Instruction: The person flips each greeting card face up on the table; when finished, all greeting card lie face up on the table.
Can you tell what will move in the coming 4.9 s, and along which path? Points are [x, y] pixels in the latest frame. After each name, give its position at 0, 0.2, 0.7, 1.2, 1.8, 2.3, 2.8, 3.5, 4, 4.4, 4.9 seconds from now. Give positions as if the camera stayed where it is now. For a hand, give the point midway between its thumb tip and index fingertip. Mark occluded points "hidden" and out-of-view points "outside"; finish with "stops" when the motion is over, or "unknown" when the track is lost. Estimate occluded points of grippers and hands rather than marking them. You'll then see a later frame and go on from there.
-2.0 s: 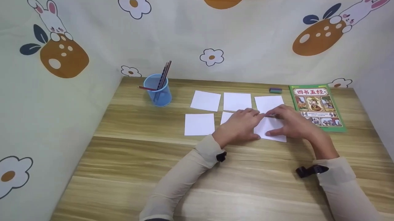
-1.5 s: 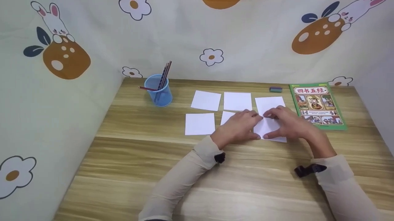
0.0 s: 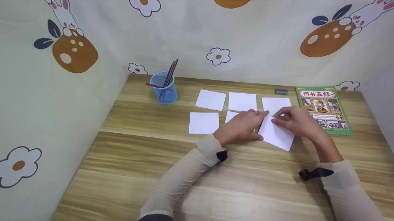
sunflower greeting card: [277, 132] [279, 120] [272, 101] [275, 126] [278, 131] [278, 127] stops
left hand: [264, 127] [271, 114] [262, 101] [265, 119] [264, 133] [250, 126] [238, 130] [236, 121] stops
right hand: [271, 121] [275, 113] [279, 108] [278, 118] [277, 123] [280, 121] [274, 117] [238, 126] [242, 126] stops

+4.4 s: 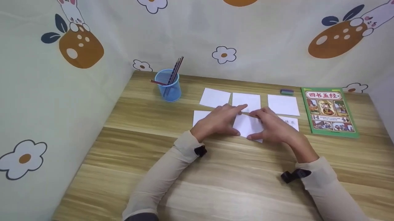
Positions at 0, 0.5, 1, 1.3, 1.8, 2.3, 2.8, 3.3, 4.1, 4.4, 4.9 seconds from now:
left hand: [241, 122] [242, 122] [242, 124] [246, 111] [246, 105] [236, 118] [233, 122] [227, 115] [200, 124] [203, 115] [215, 107]
right hand: [246, 128] [244, 128] [242, 127] [242, 118] [250, 119] [247, 125] [247, 129] [244, 127] [211, 136] [210, 132] [210, 118]

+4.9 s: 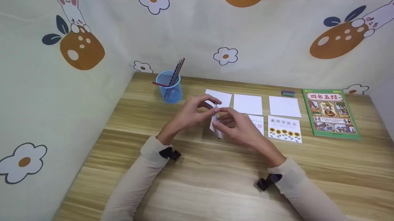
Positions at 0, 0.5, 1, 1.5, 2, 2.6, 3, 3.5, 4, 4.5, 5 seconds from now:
greeting card with six red characters: [285, 106] [285, 106] [285, 106] [285, 106] [285, 106] [285, 106] [285, 106] [285, 106] [285, 105] [299, 99] [288, 102]
left hand: [217, 109] [216, 108] [212, 123] [208, 128] [207, 126] [236, 119] [264, 110] [274, 106] [279, 107] [287, 106] [281, 121]
right hand: [212, 120] [221, 113] [219, 123] [217, 128] [218, 124] [272, 107] [291, 107] [288, 109] [286, 111] [297, 102] [290, 105]

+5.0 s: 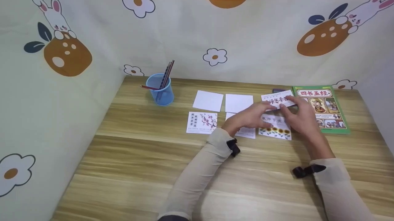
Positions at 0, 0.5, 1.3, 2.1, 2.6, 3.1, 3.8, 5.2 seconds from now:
left hand: [272, 119] [272, 127] [241, 115] [226, 114] [226, 113] [233, 108] [242, 108] [231, 111]
right hand: [281, 103] [275, 112] [277, 111] [242, 115] [242, 117] [242, 117] [245, 110] [246, 110]

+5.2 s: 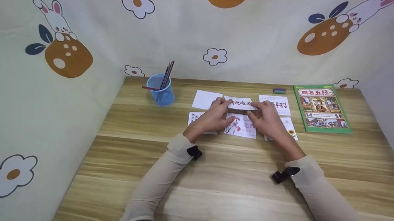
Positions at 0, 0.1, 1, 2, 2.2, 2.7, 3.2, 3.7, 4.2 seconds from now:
white greeting card with calligraphy: [207, 101] [207, 101] [207, 101] [207, 101] [207, 101] [207, 100] [206, 98] [210, 93] [216, 91]
left hand: [231, 110] [231, 111] [231, 121] [213, 109] [203, 107] [196, 108] [199, 104] [206, 99] [209, 98]
right hand: [247, 110] [246, 111] [241, 117] [230, 116] [220, 114] [207, 117] [209, 117] [208, 114] [214, 99]

